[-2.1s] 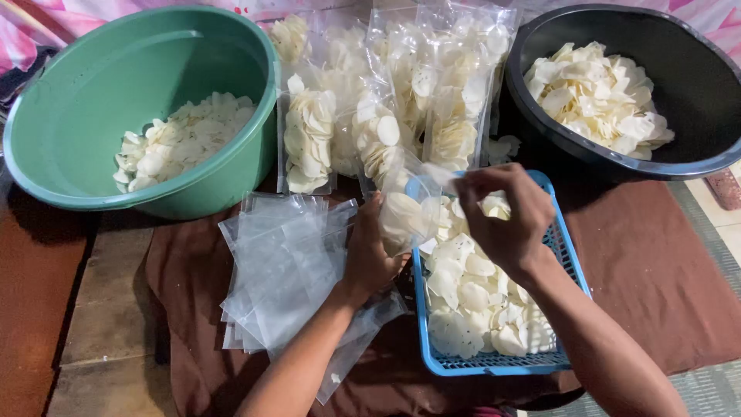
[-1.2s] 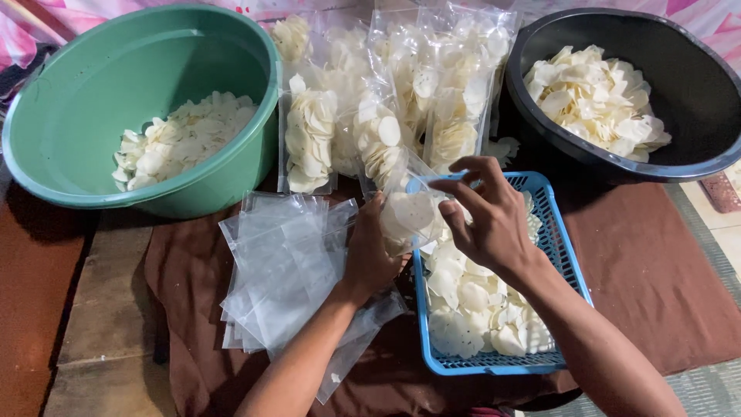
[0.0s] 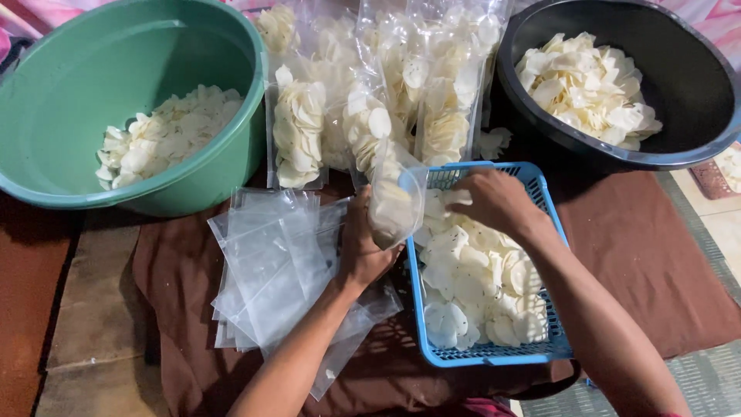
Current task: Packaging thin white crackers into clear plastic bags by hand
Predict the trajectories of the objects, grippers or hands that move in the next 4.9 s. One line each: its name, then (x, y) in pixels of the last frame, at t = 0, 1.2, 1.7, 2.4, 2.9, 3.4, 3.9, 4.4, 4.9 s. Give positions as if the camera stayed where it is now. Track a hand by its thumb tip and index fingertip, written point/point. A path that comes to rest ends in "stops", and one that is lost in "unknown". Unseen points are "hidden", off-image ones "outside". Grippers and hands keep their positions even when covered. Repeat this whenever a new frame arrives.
thin white cracker: hidden hidden hidden hidden (447, 160) (431, 161) hidden hidden hidden
right hand: (452, 207)/(452, 192) (456, 202)/(457, 192) (453, 161)/(446, 151) (469, 205)/(469, 205) (462, 159)/(463, 157) (424, 169)/(418, 163) (451, 156)/(455, 150) (469, 191)/(477, 194) (435, 179)/(438, 176)

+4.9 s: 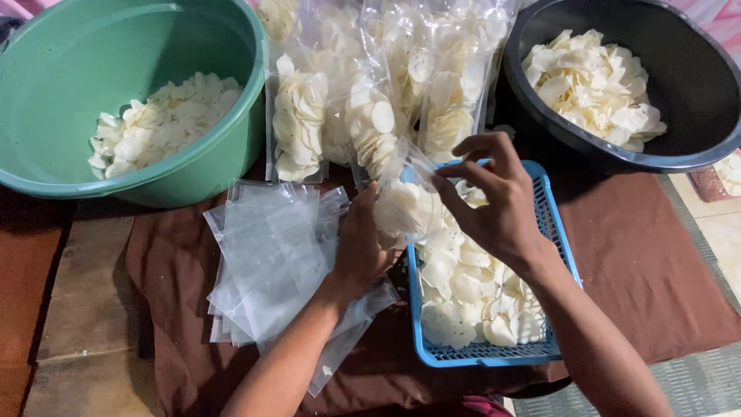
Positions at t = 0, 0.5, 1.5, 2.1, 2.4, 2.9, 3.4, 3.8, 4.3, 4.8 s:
clear plastic bag of crackers: (406, 200) (402, 200) (399, 197) (401, 196) (402, 194) (407, 200) (400, 201) (389, 193) (383, 192) (398, 193)
left hand: (401, 236)/(379, 186) (403, 231)/(376, 185) (407, 231)/(374, 185) (410, 232)/(379, 184) (408, 230)/(378, 186) (409, 235)/(378, 192) (400, 232)/(379, 183) (397, 229)/(366, 181) (400, 226)/(367, 177) (401, 226)/(373, 179)
right hand: (437, 175)/(441, 171) (422, 174)/(416, 169) (472, 198)/(465, 193) (458, 234)/(460, 211) (468, 201)/(473, 205) (464, 191)/(425, 175) (434, 200)/(449, 214) (474, 141)/(464, 142) (466, 185)/(466, 190) (467, 188)/(466, 191)

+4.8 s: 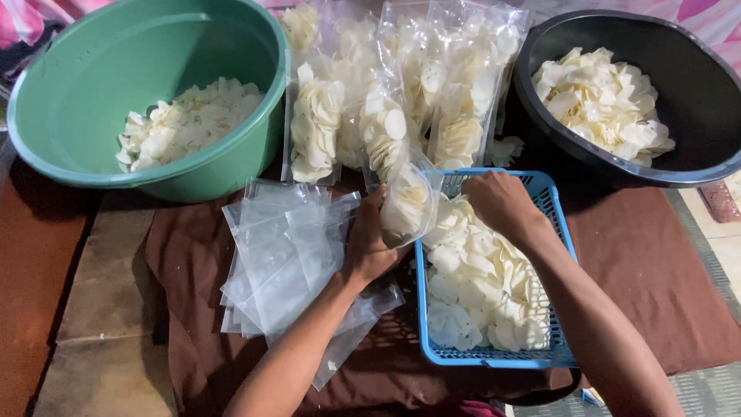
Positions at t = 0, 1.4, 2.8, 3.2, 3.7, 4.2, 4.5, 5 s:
right hand: (477, 199)/(477, 202) (452, 151)/(447, 150) (432, 202)/(431, 193) (432, 202)/(435, 202) (417, 193)/(424, 210) (411, 206)/(413, 208) (407, 217)/(419, 176) (406, 228)/(405, 176)

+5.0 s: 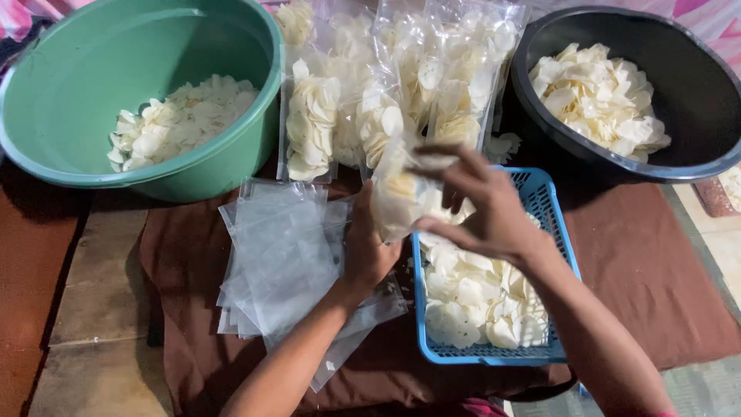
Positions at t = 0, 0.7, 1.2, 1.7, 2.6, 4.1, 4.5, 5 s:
clear plastic bag of crackers: (401, 192) (404, 188) (405, 190) (408, 192) (416, 196) (405, 194) stops
thin white cracker: hidden hidden (469, 203) (460, 189) (439, 170) hidden hidden hidden
left hand: (411, 225)/(370, 183) (413, 223)/(391, 188) (412, 225)/(392, 193) (401, 242)/(385, 190) (398, 239)/(384, 195) (412, 231)/(386, 192) (409, 240)/(387, 193) (377, 210)/(391, 198)
right hand: (405, 224)/(403, 169) (492, 260)/(490, 216) (476, 197)/(474, 194) (463, 175)/(466, 171) (452, 171)/(452, 163) (450, 209)/(442, 197) (456, 179)/(451, 173) (437, 177)/(426, 172)

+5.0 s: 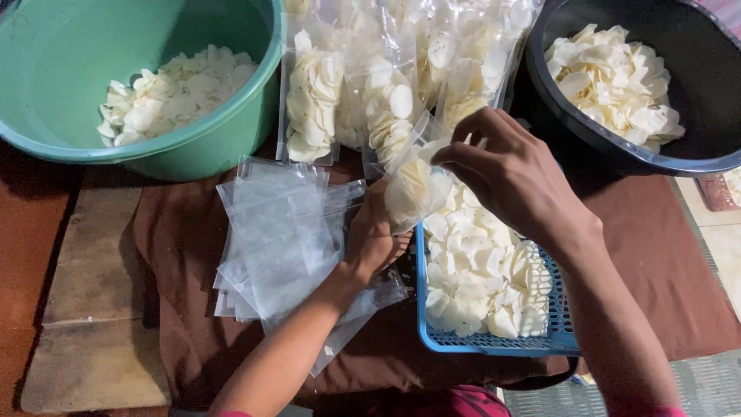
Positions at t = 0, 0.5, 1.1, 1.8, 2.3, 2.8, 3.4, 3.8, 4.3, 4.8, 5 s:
thin white cracker: hidden hidden hidden hidden hidden hidden (464, 125) (422, 160) hidden hidden hidden
left hand: (380, 196)/(395, 184) (379, 190)/(401, 184) (413, 212)/(396, 177) (414, 219)/(391, 180) (406, 225)/(396, 181) (412, 215)/(396, 183) (404, 222)/(394, 186) (407, 221)/(396, 183) (410, 221)/(391, 174) stops
right hand: (447, 164)/(436, 157) (425, 152)/(425, 154) (484, 180)/(486, 172) (491, 140)/(495, 136) (446, 153)/(437, 158) (472, 181)/(466, 174) (486, 116)/(479, 116) (464, 144)/(435, 145) (473, 132)/(454, 139) (442, 200)/(448, 189) (451, 200)/(457, 193)

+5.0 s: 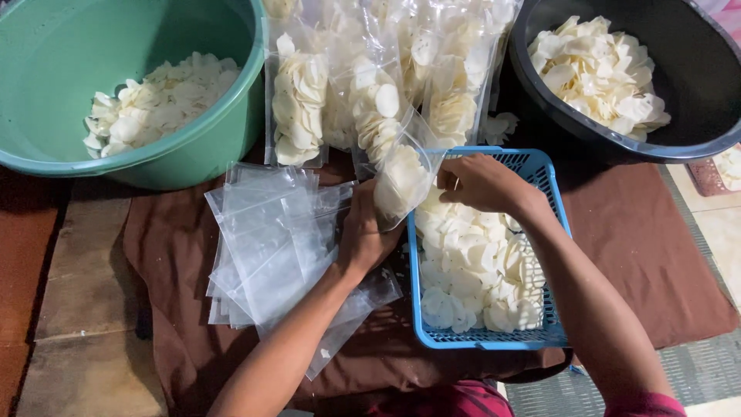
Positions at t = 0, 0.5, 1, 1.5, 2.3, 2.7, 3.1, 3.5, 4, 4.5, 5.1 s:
thin white cracker: hidden (450, 125) (398, 144) hidden hidden hidden hidden hidden hidden hidden hidden
thin white cracker: hidden hidden hidden hidden (438, 190) (471, 137) (419, 139) hidden hidden hidden hidden
left hand: (406, 216)/(384, 182) (399, 224)/(385, 180) (398, 228)/(384, 181) (396, 229)/(385, 183) (405, 215)/(384, 181) (395, 218)/(382, 179) (394, 224)/(385, 182) (396, 224)/(389, 177) (400, 224)/(383, 179) (407, 216)/(385, 180) (394, 223)/(387, 181)
right hand: (443, 198)/(449, 190) (470, 129)/(466, 123) (420, 138)/(429, 150) (416, 158)/(415, 159) (432, 196)/(439, 185) (471, 130)/(469, 115) (435, 135)/(428, 136) (432, 159)/(429, 162) (461, 154)/(459, 155) (442, 171)/(447, 170) (426, 171)/(431, 174)

